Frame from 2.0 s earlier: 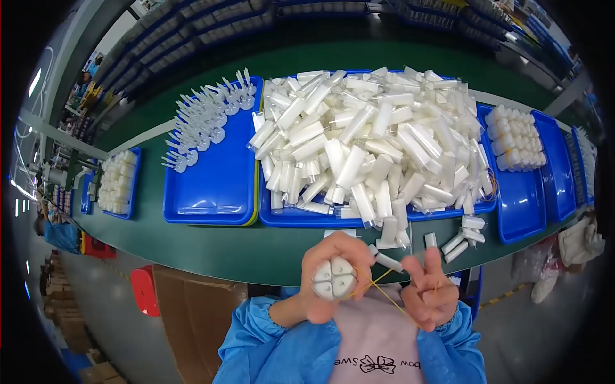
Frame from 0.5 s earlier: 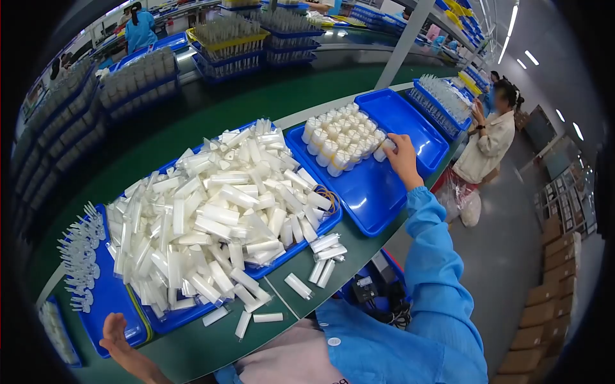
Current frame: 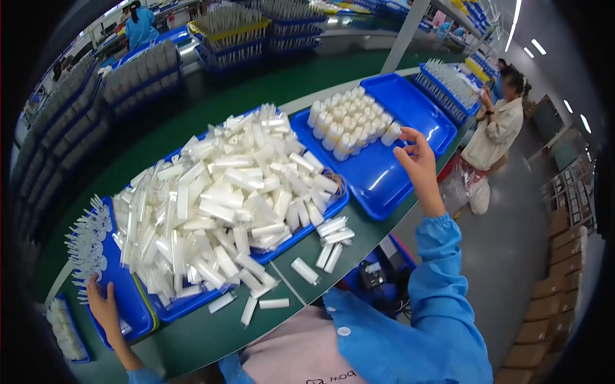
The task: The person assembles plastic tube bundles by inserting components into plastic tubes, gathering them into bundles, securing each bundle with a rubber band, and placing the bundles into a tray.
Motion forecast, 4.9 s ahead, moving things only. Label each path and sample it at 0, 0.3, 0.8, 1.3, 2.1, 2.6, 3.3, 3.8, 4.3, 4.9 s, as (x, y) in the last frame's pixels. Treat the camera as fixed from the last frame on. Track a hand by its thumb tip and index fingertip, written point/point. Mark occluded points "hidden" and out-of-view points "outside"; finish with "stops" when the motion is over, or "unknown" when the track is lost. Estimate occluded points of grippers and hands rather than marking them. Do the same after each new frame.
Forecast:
pronged plastic holder for a tube bundle: hidden hidden (84, 286) (136, 327) (261, 336) (263, 336) (221, 323) (245, 334) (254, 333) (250, 331)
white plastic tube: (332, 227) (332, 227) (327, 229) (339, 249) (286, 286) (283, 296) (222, 306) (252, 323) (260, 327) hidden
white plastic tube: hidden hidden hidden hidden hidden hidden hidden (261, 271) (261, 296) (254, 320)
left hand: (105, 285)/(96, 276) (92, 273)/(88, 271) (76, 295)/(74, 285) (128, 339)/(123, 321) (261, 345)/(255, 336) (261, 344)/(257, 333) (225, 332)/(213, 325) (236, 350)/(239, 341) (247, 353)/(254, 341) (255, 340)/(239, 324)
right hand: (397, 150)/(400, 133) (361, 217)/(360, 214) (344, 231)/(336, 220) (358, 234)/(338, 238) (298, 271)/(290, 257) (293, 283)/(289, 272) (250, 282)/(242, 271) (268, 258)/(266, 237) (262, 278)/(260, 264) (258, 312)/(246, 295)

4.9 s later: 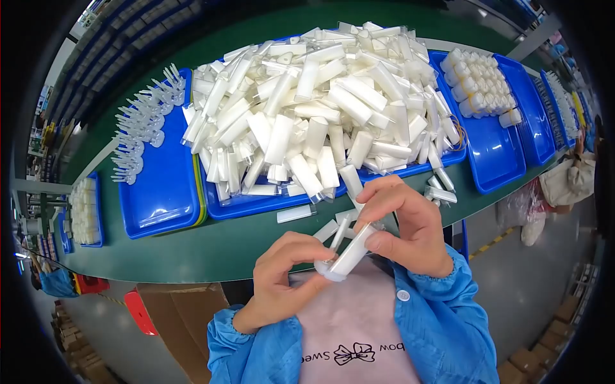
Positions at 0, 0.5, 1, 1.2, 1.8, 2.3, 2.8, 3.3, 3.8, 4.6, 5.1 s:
pronged plastic holder for a tube bundle: (335, 264) (303, 243) (351, 273) (358, 277) (359, 277) (361, 280) (346, 255) (303, 237) (359, 263) (358, 269) (355, 296)
white plastic tube: (353, 252) (315, 225) (370, 258) (380, 265) (376, 271) hidden hidden hidden hidden hidden hidden
white plastic tube: (352, 181) (349, 178) (397, 193) (398, 202) (400, 227) (401, 249) (361, 242) (315, 223) (374, 258) hidden hidden
white plastic tube: hidden hidden (360, 200) (360, 200) (360, 200) (360, 200) (360, 200) (369, 203) (392, 212) (367, 267) hidden
left hand: (334, 275)/(327, 251) (295, 259)/(295, 248) (327, 281)/(341, 280) (336, 289)/(346, 286) (336, 292)/(346, 291) (340, 301)/(362, 299) (331, 275)/(335, 259) (291, 259)/(296, 245) (343, 287)/(357, 283) (341, 287)/(349, 266) (355, 324)/(385, 290)
right hand: (365, 244)/(363, 218) (352, 192)/(347, 154) (401, 199)/(405, 152) (407, 210)/(402, 156) (420, 214)/(415, 192) (417, 238)/(413, 218) (385, 237)/(386, 211) (382, 213)/(388, 204) (411, 187)/(400, 192) (377, 251)/(369, 248) (377, 185)/(375, 182)

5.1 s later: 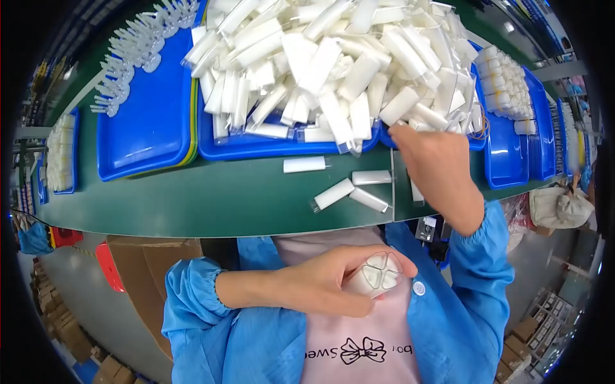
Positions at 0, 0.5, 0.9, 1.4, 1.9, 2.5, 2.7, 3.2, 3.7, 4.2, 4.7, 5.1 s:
pronged plastic holder for a tube bundle: (377, 274) (342, 284) (287, 233) (332, 217) (357, 205) (361, 199) (370, 217) (295, 207) (481, 163) (526, 150) (519, 128) (518, 127)
yellow rubber band: hidden hidden (395, 119) (380, 164) (415, 180) (421, 154) (375, 219) (427, 248) hidden hidden hidden hidden
left hand: (377, 307)/(409, 269) (339, 334)/(358, 305) (307, 290)/(329, 219) (364, 236)/(356, 144) (381, 211)/(377, 186) (409, 232)/(405, 189) (398, 257)/(420, 210) (339, 290)/(344, 207) (401, 256)/(383, 152) outside outside outside
right hand: (407, 150)/(406, 146) (394, 125)/(396, 128) (412, 126)/(414, 128) (402, 185)/(406, 179) (455, 186)/(449, 181) (478, 128)/(470, 131) (396, 289)/(371, 290) (481, 291)/(492, 282) (377, 262)/(378, 240) (540, 164)/(553, 156) (530, 128)/(539, 124) (552, 146)/(562, 140)

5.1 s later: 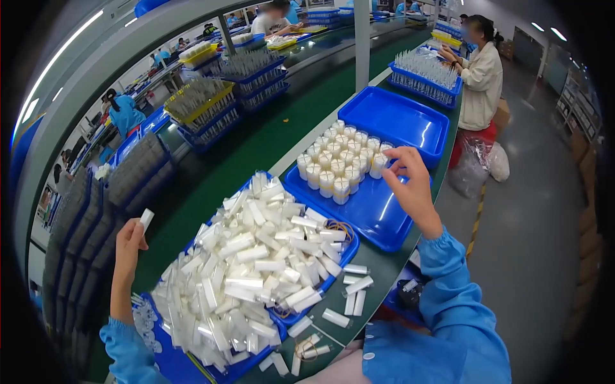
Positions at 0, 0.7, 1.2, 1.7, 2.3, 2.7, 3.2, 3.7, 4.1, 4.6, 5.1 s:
pronged plastic holder for a tube bundle: hidden hidden hidden (145, 369) outside outside outside (299, 383) (254, 383) (251, 381) (294, 378)
white plastic tube: hidden outside outside outside (294, 347) (301, 351) (312, 366) (304, 372) (244, 369) (251, 369) (300, 367)
white plastic tube: hidden hidden hidden hidden (291, 332) (291, 332) (291, 332) (291, 332) (294, 333) (305, 327) (300, 337)
left hand: (139, 224)/(146, 227) (149, 370)/(163, 361) (156, 344)/(149, 340) (155, 365)/(144, 359) outside outside outside outside outside outside outside
right hand: (388, 173)/(388, 155) (305, 380)/(268, 377) outside outside (296, 337)/(286, 323) (302, 340)/(295, 329) (316, 358)/(304, 346) (301, 365)/(291, 358) (311, 330)/(301, 326) (325, 322)/(307, 318) (296, 319)/(291, 315)

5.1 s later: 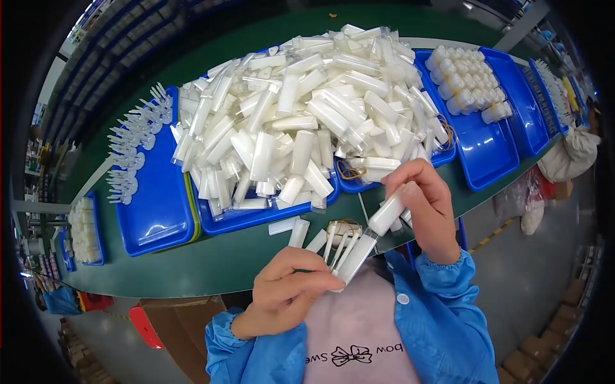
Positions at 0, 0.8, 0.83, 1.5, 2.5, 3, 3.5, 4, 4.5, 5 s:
pronged plastic holder for a tube bundle: (337, 269) (327, 271) (326, 271) (272, 258) (324, 268) (270, 262) (253, 269) (298, 284) (309, 284) (316, 294)
white plastic tube: (388, 213) (345, 260) (344, 260) (278, 239) hidden hidden hidden hidden hidden hidden
white plastic tube: hidden hidden hidden (350, 199) (335, 259) (274, 251) hidden hidden hidden hidden
white plastic tube: hidden hidden hidden hidden hidden (278, 158) (264, 180) (302, 237) (308, 272) hidden
left hand: (328, 286)/(334, 284) (314, 272)/(306, 253) (313, 277)/(307, 256) (269, 276)/(260, 262) (298, 294)/(322, 288) (262, 280)/(252, 264) (249, 293)/(244, 292) (289, 310)/(296, 321) (300, 311)/(301, 324) (329, 321)/(340, 246)
right hand: (404, 186)/(392, 178) (355, 246)/(355, 230) (353, 246)/(352, 229) (357, 207)/(355, 189) (346, 246)/(340, 216) (307, 199)/(272, 172) (278, 187)/(266, 165) (296, 221)/(304, 216) (295, 267)/(306, 254) (307, 304)/(303, 284)

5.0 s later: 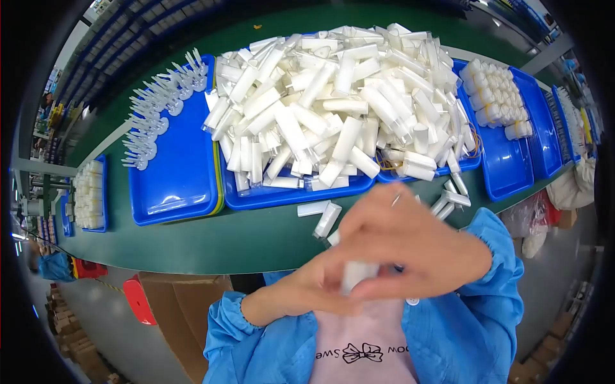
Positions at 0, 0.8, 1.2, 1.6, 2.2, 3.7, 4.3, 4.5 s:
pronged plastic holder for a tube bundle: (358, 276) (289, 247) (343, 241) (308, 229) (307, 242) (518, 131) stops
yellow rubber band: hidden (370, 222) (382, 212) (330, 242) (357, 250) hidden hidden hidden
left hand: (366, 307)/(379, 232) (330, 260)/(315, 221) (372, 254)/(360, 232) (345, 250)/(331, 227) (324, 274)/(341, 203) (160, 208)/(195, 184) (176, 126)/(173, 116) (168, 120)/(161, 114)
right hand: (355, 285)/(354, 264) (377, 213)/(376, 210) (417, 186)/(408, 199) (381, 270)/(375, 263) (415, 240)/(399, 193) (520, 133)/(528, 125) (463, 114)/(466, 113) (466, 115)/(472, 107)

